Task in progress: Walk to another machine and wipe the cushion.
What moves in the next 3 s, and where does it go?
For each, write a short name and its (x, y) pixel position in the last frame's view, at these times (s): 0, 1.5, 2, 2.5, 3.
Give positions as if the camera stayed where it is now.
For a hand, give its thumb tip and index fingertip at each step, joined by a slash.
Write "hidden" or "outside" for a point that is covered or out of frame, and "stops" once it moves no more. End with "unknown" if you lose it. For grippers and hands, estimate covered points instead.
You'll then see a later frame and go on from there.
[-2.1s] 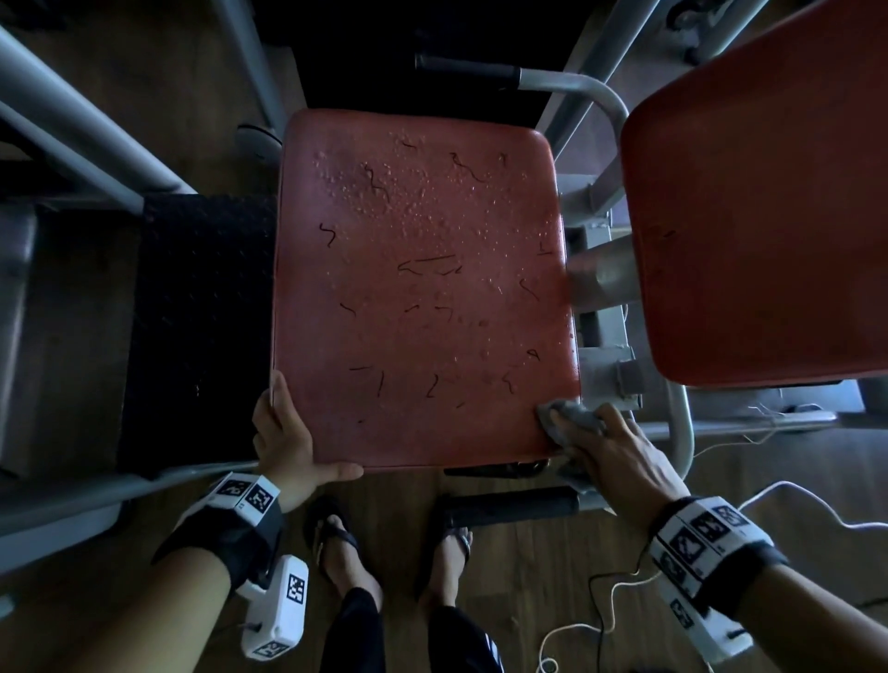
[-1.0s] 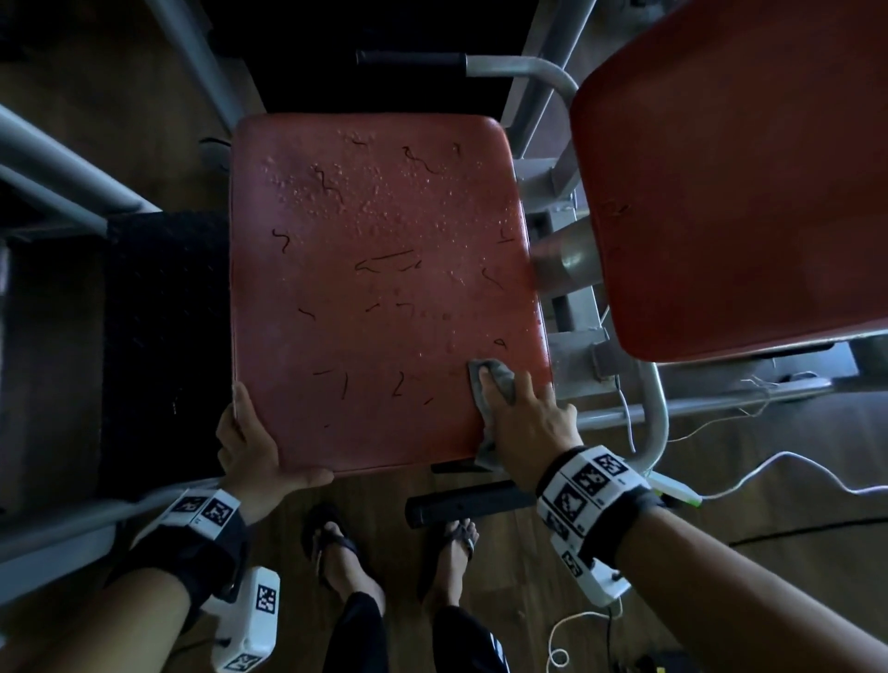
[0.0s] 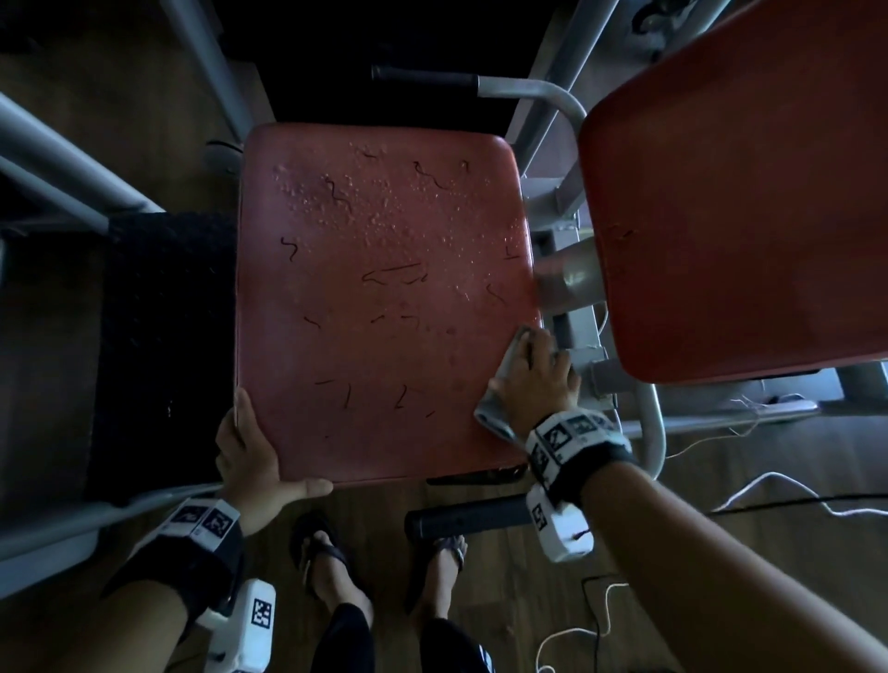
grey cleaning cloth: (511, 386) (538, 412) (527, 381) (515, 334) (500, 351)
right hand: (490, 384)/(529, 332) (520, 382)/(561, 362) (515, 353)/(548, 349) (499, 320)/(548, 293) (494, 363)/(510, 308)

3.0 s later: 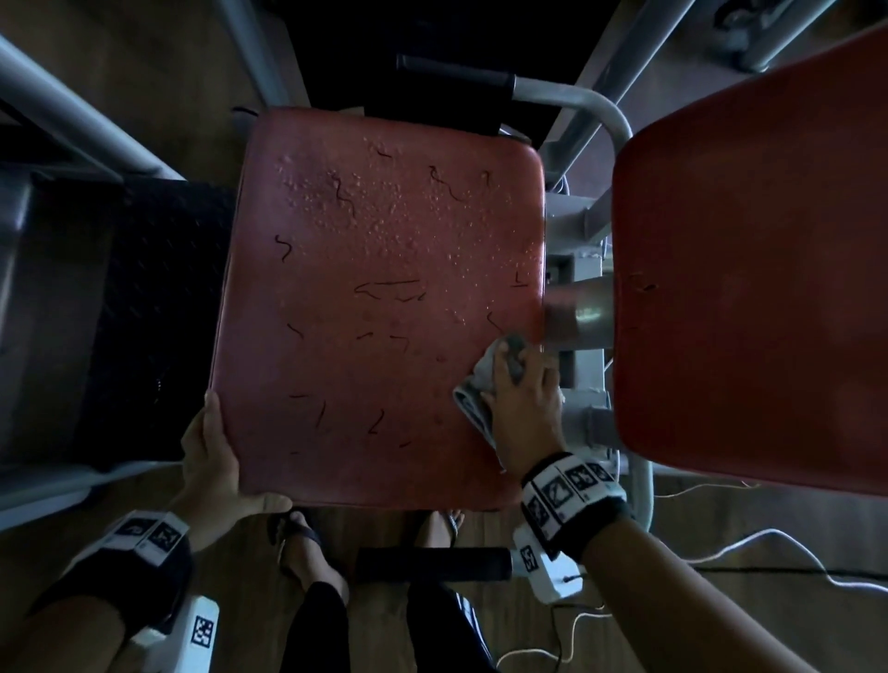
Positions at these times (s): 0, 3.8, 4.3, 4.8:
grey cleaning cloth: (490, 389) hidden hidden (514, 225)

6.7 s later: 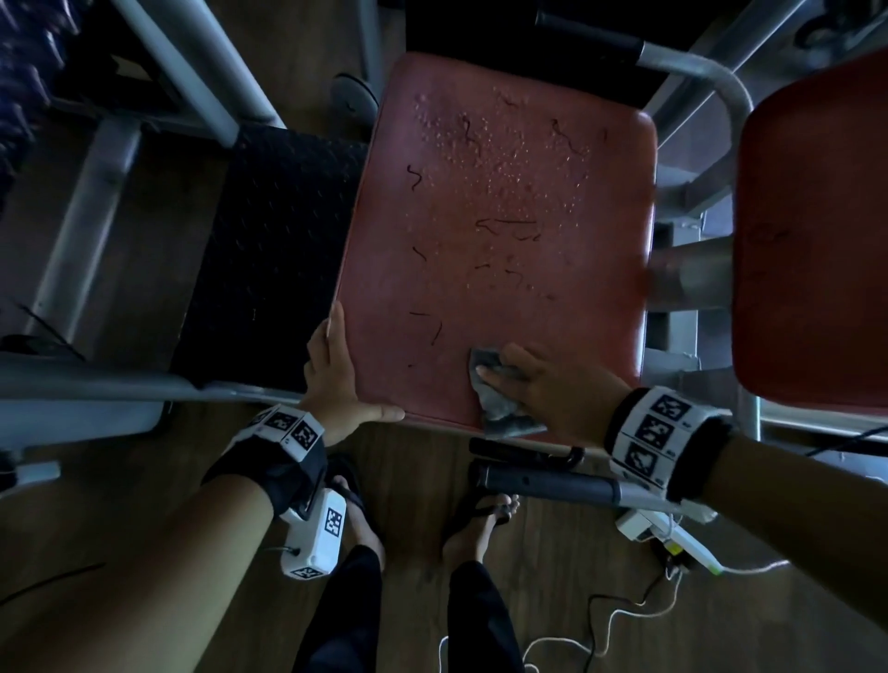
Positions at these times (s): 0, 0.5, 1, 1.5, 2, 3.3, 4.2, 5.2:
grey cleaning cloth: (499, 391) (557, 319) (411, 386) (451, 341) (422, 347) (401, 303) (401, 301) (507, 334)
left hand: (407, 415)/(332, 302) (399, 412)/(331, 306) (384, 400)/(326, 303) (367, 396)/(327, 305) (364, 398)/(329, 308) (318, 345)/(327, 331) (323, 341)/(329, 327) (428, 312)/(354, 239)
right hand: (520, 422)/(483, 371) (551, 327)/(552, 285) (409, 423)/(402, 366) (457, 359)/(439, 311) (429, 357)/(421, 306) (360, 326)/(389, 268) (355, 321)/(380, 262) (498, 341)/(529, 285)

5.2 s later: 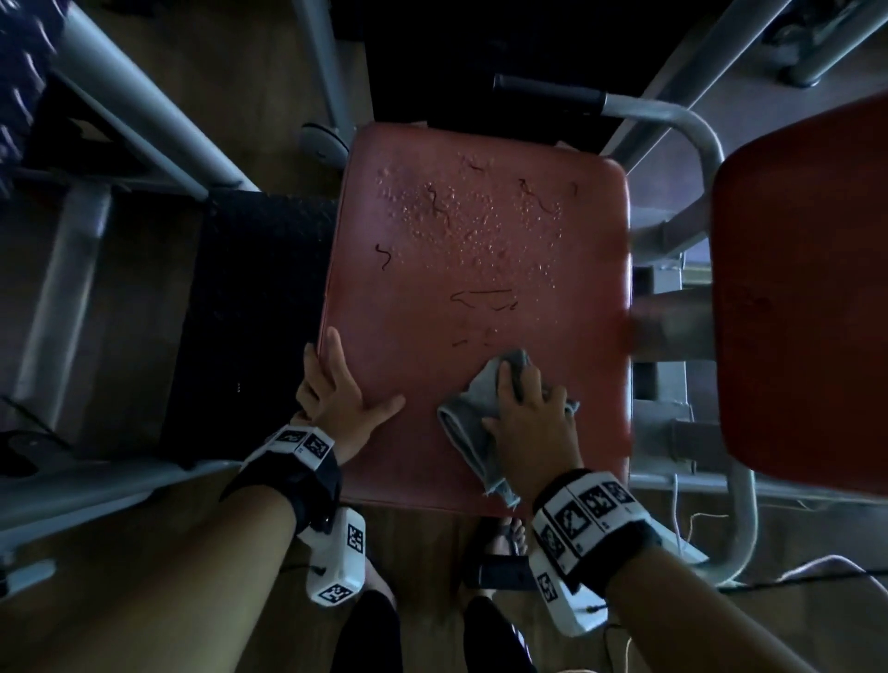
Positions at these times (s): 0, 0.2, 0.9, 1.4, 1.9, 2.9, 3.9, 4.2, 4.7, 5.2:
grey cleaning cloth: (491, 413) (486, 401) (456, 409) (448, 365) (458, 354) (486, 339) (542, 279) (567, 219) (547, 287) (533, 225)
right hand: (483, 422)/(509, 360) (476, 404)/(501, 346) (454, 427)/(463, 361) (447, 363)/(466, 306) (464, 358)/(467, 298) (490, 340)/(512, 283) (530, 281)/(559, 241) (559, 217)/(585, 174) (528, 290)/(552, 249) (500, 252)/(514, 192)

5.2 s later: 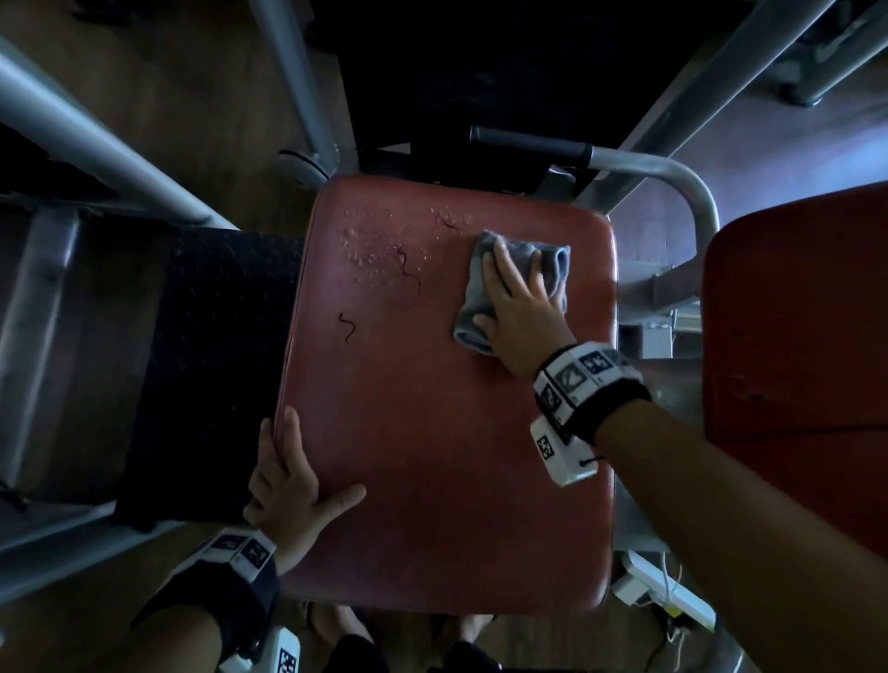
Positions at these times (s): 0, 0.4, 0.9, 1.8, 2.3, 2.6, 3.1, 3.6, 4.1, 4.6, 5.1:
grey cleaning cloth: (509, 291) (513, 275) (575, 240) (536, 228) (469, 216) (476, 215) (392, 199) (360, 198) (509, 230) (470, 261) (465, 278)
right hand: (474, 319)/(490, 255) (483, 290)/(502, 234) (564, 208)/(572, 196) (517, 195)/(516, 188) (442, 188)/(436, 179) (453, 191)/(443, 179) (367, 177)/(355, 171) (338, 176)/(326, 168) (496, 209)/(484, 178) (463, 247)/(454, 212) (458, 264)/(443, 226)

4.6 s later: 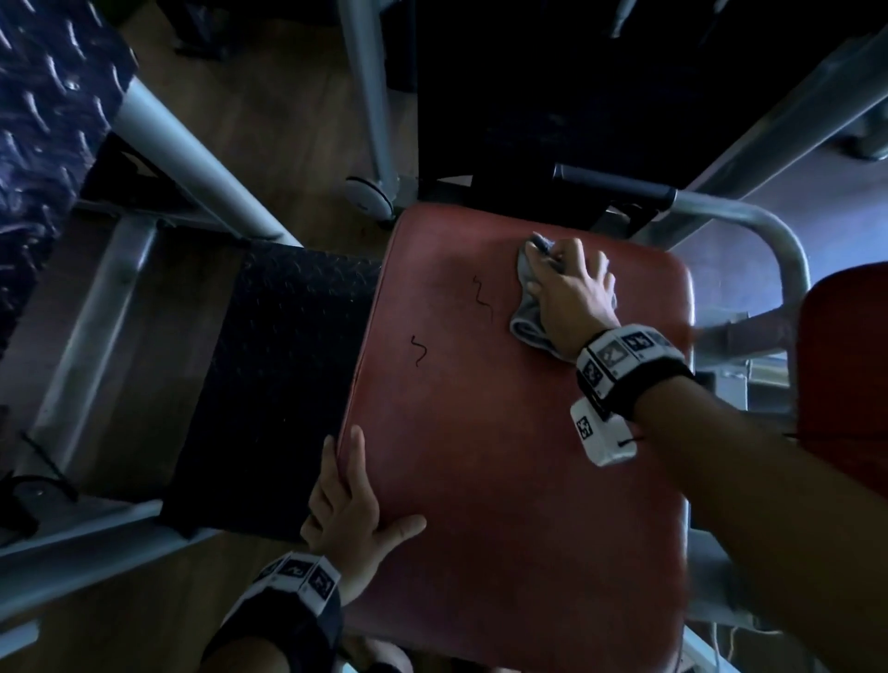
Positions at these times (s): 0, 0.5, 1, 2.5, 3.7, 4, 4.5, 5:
grey cleaning cloth: (544, 294) (538, 310) (504, 404) (516, 385) (420, 325) (468, 440) (439, 408) (431, 355)
right hand: (538, 280)/(531, 245) (532, 296)/(520, 258) (505, 399)/(496, 349) (484, 402)/(489, 349) (405, 339)/(394, 303) (454, 454)/(451, 403) (431, 424)/(420, 377) (422, 368)/(405, 319)

